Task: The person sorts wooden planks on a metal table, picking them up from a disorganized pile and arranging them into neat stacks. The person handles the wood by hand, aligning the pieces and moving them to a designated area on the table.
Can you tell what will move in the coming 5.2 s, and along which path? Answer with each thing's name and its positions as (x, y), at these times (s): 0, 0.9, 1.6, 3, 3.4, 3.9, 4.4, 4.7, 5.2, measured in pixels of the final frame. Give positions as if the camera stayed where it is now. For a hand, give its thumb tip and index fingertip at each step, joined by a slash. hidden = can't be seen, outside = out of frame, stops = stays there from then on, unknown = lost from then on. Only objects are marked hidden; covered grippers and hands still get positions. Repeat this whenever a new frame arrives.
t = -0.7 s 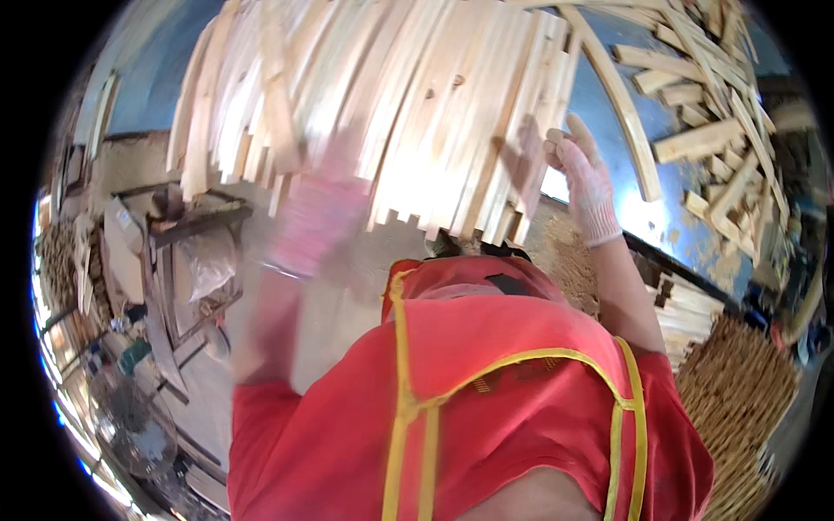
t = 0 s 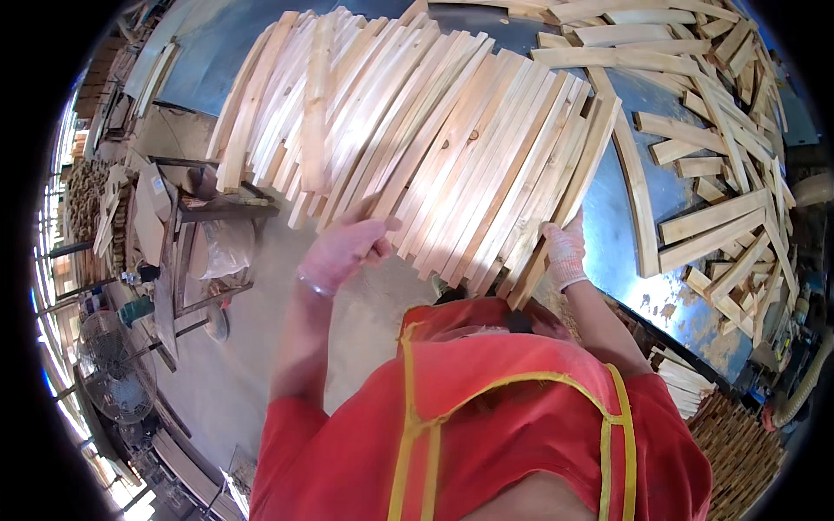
yellowish wooden plank: (427, 137) (440, 160) (474, 152) hidden hidden hidden hidden hidden hidden
row of aligned wooden planks: (424, 143) (424, 143) (418, 125) (277, 65) stops
curved wooden plank: (715, 215) (715, 215) (715, 215) (715, 215) (598, 118) (544, 102) (396, 74) (335, 78) (333, 82)
long curved wooden plank: (715, 240) (715, 240) (715, 240) (715, 240) (715, 240) (669, 103) (397, 90) (343, 94) (343, 90)
curved wooden plank: hidden hidden hidden (769, 197) (769, 197) (769, 197) (769, 197) (729, 186) (618, 135)
left hand: (380, 220)/(382, 211) (423, 133)/(437, 126) (478, 175)/(455, 165) (277, 109)/(264, 90) (473, 149)/(485, 100) (466, 150)/(477, 135) (384, 136)/(375, 123) (324, 138)/(308, 105) (505, 125)/(522, 74)
right hand: (547, 230)/(577, 205) (558, 230)/(570, 200) (527, 206)/(527, 193) (461, 71)/(467, 48) (578, 109)/(582, 98) (629, 141)/(642, 147) (420, 143)/(425, 136) (647, 158)/(655, 165) (617, 138)/(618, 115)

